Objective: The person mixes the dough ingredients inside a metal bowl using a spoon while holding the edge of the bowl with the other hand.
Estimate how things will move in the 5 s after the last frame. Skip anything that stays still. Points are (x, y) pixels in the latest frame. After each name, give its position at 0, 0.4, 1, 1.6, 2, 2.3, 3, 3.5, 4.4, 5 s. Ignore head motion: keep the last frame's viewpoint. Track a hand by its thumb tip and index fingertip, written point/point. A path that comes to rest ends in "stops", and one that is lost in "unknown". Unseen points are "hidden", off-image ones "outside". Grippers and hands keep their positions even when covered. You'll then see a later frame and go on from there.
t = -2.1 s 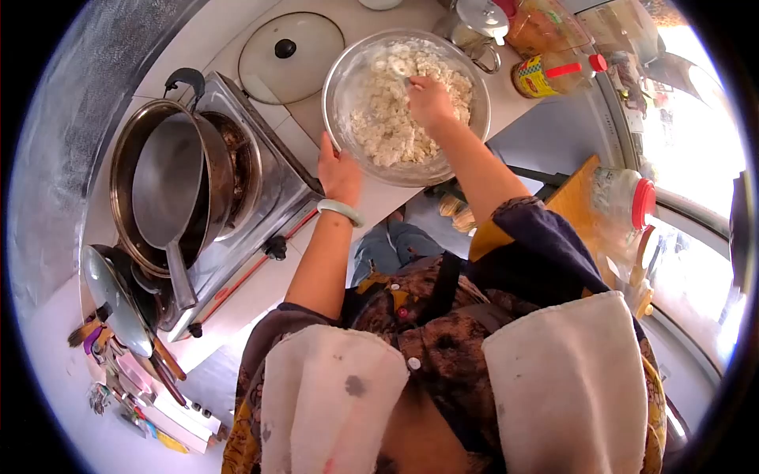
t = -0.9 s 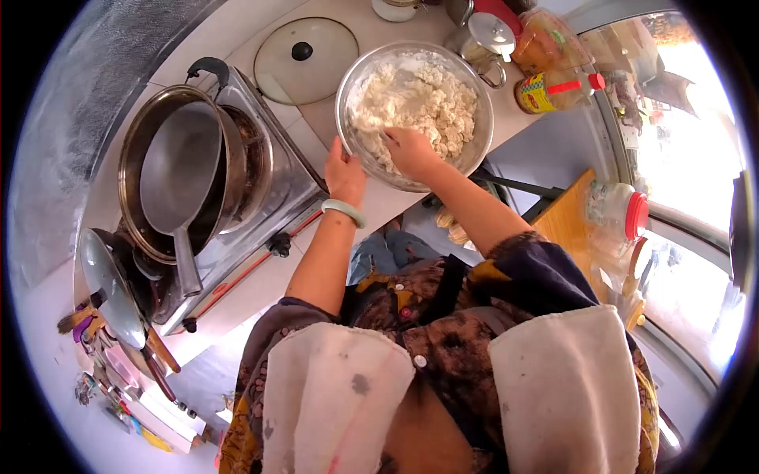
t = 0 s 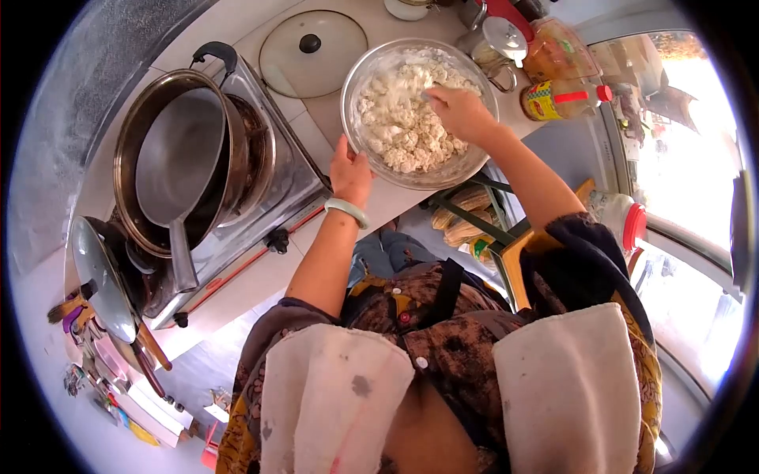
metal spoon: (422, 91) (392, 135) (425, 81) (444, 87) (395, 84) (379, 115) (382, 135) (407, 76) (386, 93) (411, 93)
crumbly white dough: (413, 120) (426, 109) (416, 119) (411, 121) (416, 115) (433, 105) (434, 107) (437, 113) (437, 110) (428, 111)
left hand: (364, 152)/(352, 134) (363, 152)/(354, 134) (365, 155)/(342, 133) (365, 157)/(342, 136) (366, 157)/(342, 134) (382, 171)/(351, 154) (400, 183)/(365, 168) (398, 182)/(366, 169) (401, 180)/(373, 165) (399, 181)/(369, 163)
right hand: (437, 101)/(431, 99) (415, 150)/(404, 140) (429, 91)/(428, 85) (454, 95)/(448, 89) (401, 91)/(398, 88) (389, 118)/(385, 115) (395, 146)/(388, 144) (401, 89)/(401, 83) (387, 108)/(385, 99) (416, 102)/(413, 95)

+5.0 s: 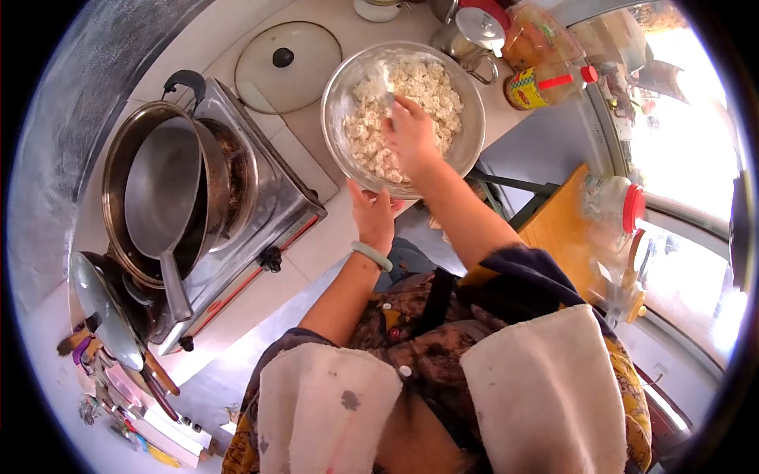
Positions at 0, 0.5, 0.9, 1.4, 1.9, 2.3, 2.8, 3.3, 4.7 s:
metal spoon: (388, 97) (395, 84) (393, 144) (417, 89) (405, 128) (403, 89) (443, 114) (374, 131) (443, 110)
crumbly white dough: (407, 114) (394, 122) (398, 123) (390, 126) (394, 130) stops
left hand: (385, 188)/(354, 172) (370, 180)/(338, 163) (372, 179)/(341, 161) (372, 179)/(339, 166) (373, 180)/(343, 164) (373, 179)/(343, 165) (372, 180)/(348, 164) (373, 179)/(341, 165) (370, 177)/(351, 164)
right hand: (393, 105)/(391, 99) (402, 90)/(396, 84) (407, 151)/(399, 143) (419, 98)/(415, 91) (419, 139)/(412, 132) (405, 97)/(402, 92) (451, 126)/(447, 123) (384, 136)/(380, 129) (465, 126)/(453, 116)

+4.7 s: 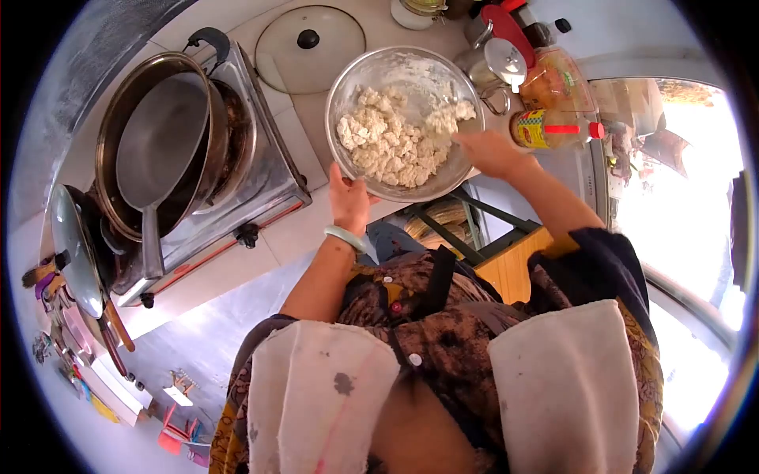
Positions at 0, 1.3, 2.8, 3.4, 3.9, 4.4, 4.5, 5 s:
large metal mixing bowl: (404, 124) (403, 124) (404, 131) (416, 134) stops
metal spoon: (448, 130) (441, 121) (438, 106) (395, 151) (393, 113) (391, 177) (388, 157) (386, 167)
crumbly white dough: (396, 139) (394, 135) (397, 144) (423, 132) (431, 135) (435, 136) stops
left hand: (362, 177)/(347, 160) (360, 177)/(334, 155) (336, 148)/(306, 124) (364, 180)/(359, 163) (358, 170)/(343, 145) (366, 178)/(343, 149) (365, 179)/(342, 151) (366, 181)/(337, 154)
right hand: (465, 150)/(456, 138) (452, 134)/(445, 125) (446, 112)/(444, 107) (404, 161)/(398, 152) (396, 122)/(395, 116) (404, 185)/(394, 176) (394, 158)/(385, 142) (400, 173)/(388, 162)

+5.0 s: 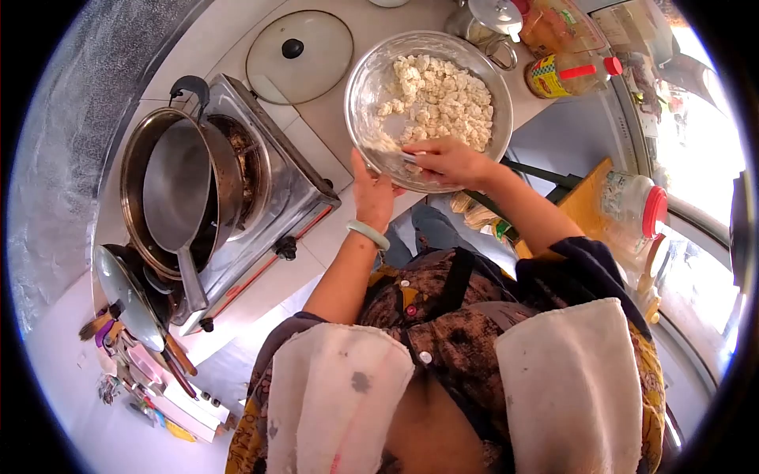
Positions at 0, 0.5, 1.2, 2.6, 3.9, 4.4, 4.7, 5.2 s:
large metal mixing bowl: (429, 111) (426, 110) (425, 109) (421, 108) (420, 107) stops
metal spoon: (402, 154) (388, 137) (380, 94) (374, 111) (381, 99) (453, 82) (396, 96) (438, 92)
crumbly white dough: (444, 104) (441, 102) (443, 102) (439, 101) (435, 100) (423, 111) (425, 108) (414, 123)
right hand: (417, 156)/(404, 147) (399, 139)/(388, 130) (382, 110)/(382, 95) (380, 123)/(374, 116) (389, 108)/(383, 104) (454, 88)/(454, 81) (399, 105)/(397, 92) (447, 99)/(441, 93)

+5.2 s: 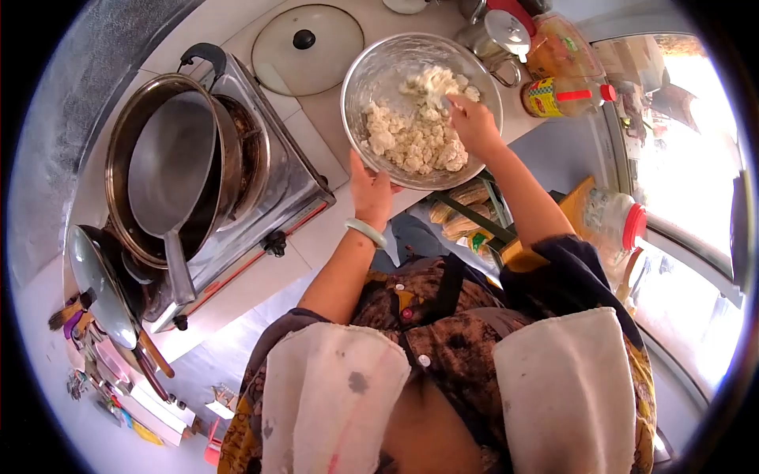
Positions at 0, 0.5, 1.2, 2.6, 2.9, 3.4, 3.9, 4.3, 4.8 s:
metal spoon: (445, 101) (404, 149) (410, 121) (410, 81) (443, 93) (392, 143) (426, 86) (416, 81) (389, 143)
crumbly white dough: (419, 128) (424, 122) (423, 116) (420, 121) (415, 128) (427, 114) (417, 121) (414, 124) (431, 115)
left hand: (384, 170)/(361, 145) (385, 168)/(356, 145) (384, 170)/(358, 149) (388, 179)/(360, 162) (386, 177)/(351, 157) stops
right hand: (454, 108)/(447, 101) (410, 153)/(403, 142) (412, 132)/(410, 121) (410, 91)/(413, 84) (449, 91)/(443, 89) (396, 146)/(387, 138) (429, 86)/(428, 84) (416, 84)/(412, 81) (399, 150)/(389, 137)

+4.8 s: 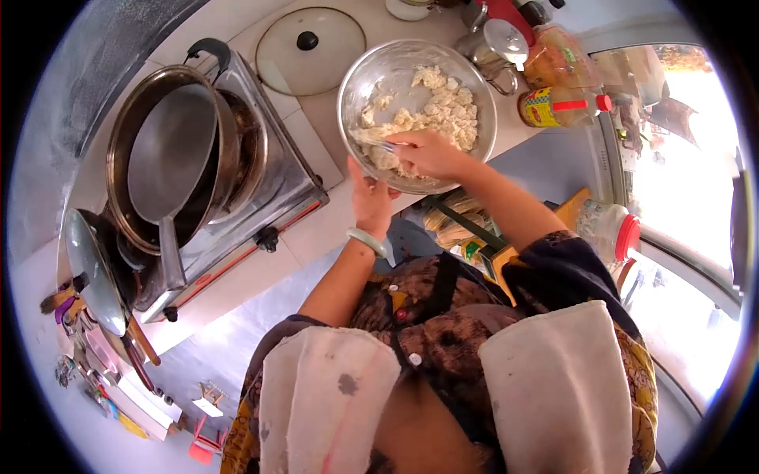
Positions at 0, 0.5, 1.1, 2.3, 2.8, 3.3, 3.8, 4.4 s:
metal spoon: (384, 145) (454, 85) (425, 106) (385, 130) (475, 133) (444, 101) (424, 135) (433, 78)
crumbly white dough: (427, 120) (419, 131) (416, 124) (414, 115) (421, 123) (413, 121) stops
left hand: (383, 176)/(349, 159) (371, 172)/(347, 152) (363, 167)/(340, 149) (361, 158)/(342, 139) (377, 174)/(366, 160) (359, 164)/(334, 142) stops
right hand: (393, 152)/(385, 139) (468, 92)/(460, 87) (430, 112)/(425, 107) (392, 136)/(385, 127) (484, 133)/(475, 129) (448, 93)/(447, 97) (434, 140)/(428, 133) (441, 88)/(436, 79)

